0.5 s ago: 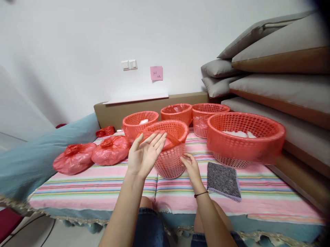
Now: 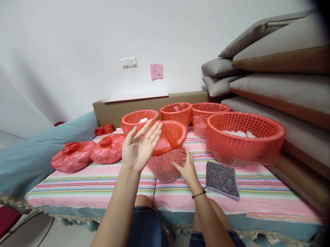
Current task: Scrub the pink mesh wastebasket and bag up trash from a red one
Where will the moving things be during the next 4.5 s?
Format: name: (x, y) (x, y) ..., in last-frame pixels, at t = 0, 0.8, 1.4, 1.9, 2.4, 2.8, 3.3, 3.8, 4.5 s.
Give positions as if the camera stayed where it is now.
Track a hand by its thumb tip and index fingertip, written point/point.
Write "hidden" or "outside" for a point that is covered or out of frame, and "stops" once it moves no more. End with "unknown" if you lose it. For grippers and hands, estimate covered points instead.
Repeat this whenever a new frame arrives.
pink mesh wastebasket: (166, 152) (167, 153) (162, 155) (163, 155) (162, 156) (160, 159) (160, 158) (160, 160) (168, 154)
red plastic trash bag with white paper: (166, 138) (162, 142) (160, 141) (160, 144) (159, 144) (158, 143) (158, 143) (159, 150) (168, 145)
left hand: (138, 125)/(153, 120) (173, 153)/(174, 155) (157, 134)/(157, 136) (166, 153)/(168, 156) (178, 155)/(179, 157) (159, 136)/(161, 142) (142, 137)/(148, 144) (131, 180)/(128, 172) (146, 158)/(149, 154)
right hand: (172, 162)/(183, 148) (174, 166)/(185, 151) (173, 165)/(181, 151) (175, 171)/(181, 149) (175, 171)/(183, 153) (176, 171)/(181, 156) (177, 170)/(181, 155) (179, 172)/(182, 157) (187, 176)/(188, 168)

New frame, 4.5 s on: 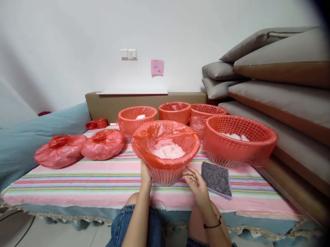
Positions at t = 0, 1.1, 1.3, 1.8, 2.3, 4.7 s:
pink mesh wastebasket: (166, 153) (163, 156) (164, 156) (162, 155) (162, 156) (126, 151)
left hand: (143, 156)/(147, 152) (141, 155)/(144, 148) (141, 156)/(143, 149) (145, 164)/(132, 152) (147, 165)/(135, 153) (138, 162)/(105, 161)
right hand: (185, 175)/(186, 168) (183, 146)/(185, 135) (193, 145)/(193, 136) (198, 143)/(198, 141) (197, 110)/(200, 104) unknown

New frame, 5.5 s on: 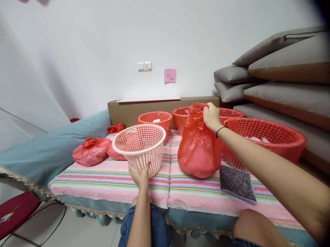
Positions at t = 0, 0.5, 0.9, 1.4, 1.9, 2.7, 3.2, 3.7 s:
red plastic trash bag with white paper: (199, 145) (200, 149) (200, 146) (201, 154) (201, 154) (204, 152) (202, 157) (202, 149)
left hand: (149, 160)/(129, 160) (149, 162)/(132, 163) (151, 163)/(130, 163) (151, 164)/(126, 167) (187, 148)/(191, 143) (172, 115)/(177, 110) (152, 131)/(155, 120) (151, 116)/(156, 113)
right hand: (207, 107)/(205, 110) (209, 111)/(208, 113) (215, 111)/(212, 112) (206, 127)/(216, 116) (217, 143)/(216, 136) (261, 154)/(260, 150) (296, 163)/(282, 154) (277, 110)/(263, 110)

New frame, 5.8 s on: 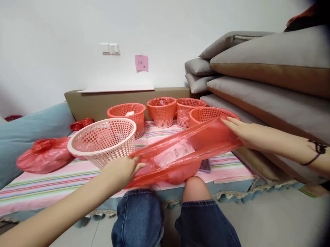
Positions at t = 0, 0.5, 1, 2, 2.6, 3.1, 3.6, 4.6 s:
red plastic trash bag with white paper: (178, 155) (173, 131) (175, 124) (184, 136) (174, 141) (181, 140) (173, 141) (170, 149)
left hand: (141, 165)/(138, 164) (129, 128)/(137, 103) (128, 138)/(137, 115) unknown
right hand: (234, 130)/(217, 118) (223, 94)/(206, 86) (207, 75)/(189, 70) (215, 70)/(197, 63) (230, 104)/(227, 106) (201, 146)/(202, 142) (188, 127)/(189, 125) (180, 137)/(180, 135)

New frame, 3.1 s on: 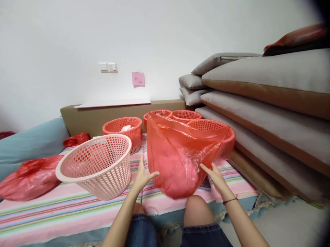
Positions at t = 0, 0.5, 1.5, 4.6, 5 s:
red plastic trash bag with white paper: (179, 156) (171, 158) (169, 166) (162, 171) (162, 169)
left hand: (159, 171)/(143, 154) (154, 145)/(154, 144) (161, 156)/(160, 154) (166, 163)/(167, 165) (166, 162)/(167, 166)
right hand: (200, 164)/(201, 158) (186, 144)/(187, 141) (179, 152)/(178, 150) unknown

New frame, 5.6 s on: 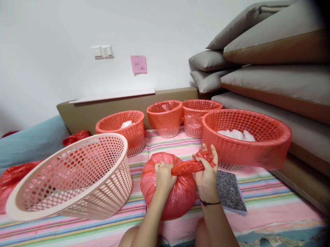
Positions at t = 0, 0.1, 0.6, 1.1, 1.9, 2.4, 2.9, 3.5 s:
red plastic trash bag with white paper: (169, 184) (169, 184) (168, 184) (166, 178) (167, 179) stops
left hand: (172, 171)/(175, 175) (172, 171)/(174, 175) (170, 169)/(173, 173) (164, 165)/(168, 169) (169, 168)/(171, 173) (168, 167)/(171, 171) unknown
right hand: (198, 156)/(212, 145) (200, 155)/(214, 145) (216, 154)/(228, 147) (180, 161)/(182, 150) (165, 169)/(168, 170) (164, 165)/(167, 169) (163, 166)/(166, 166) (163, 168)/(165, 167)

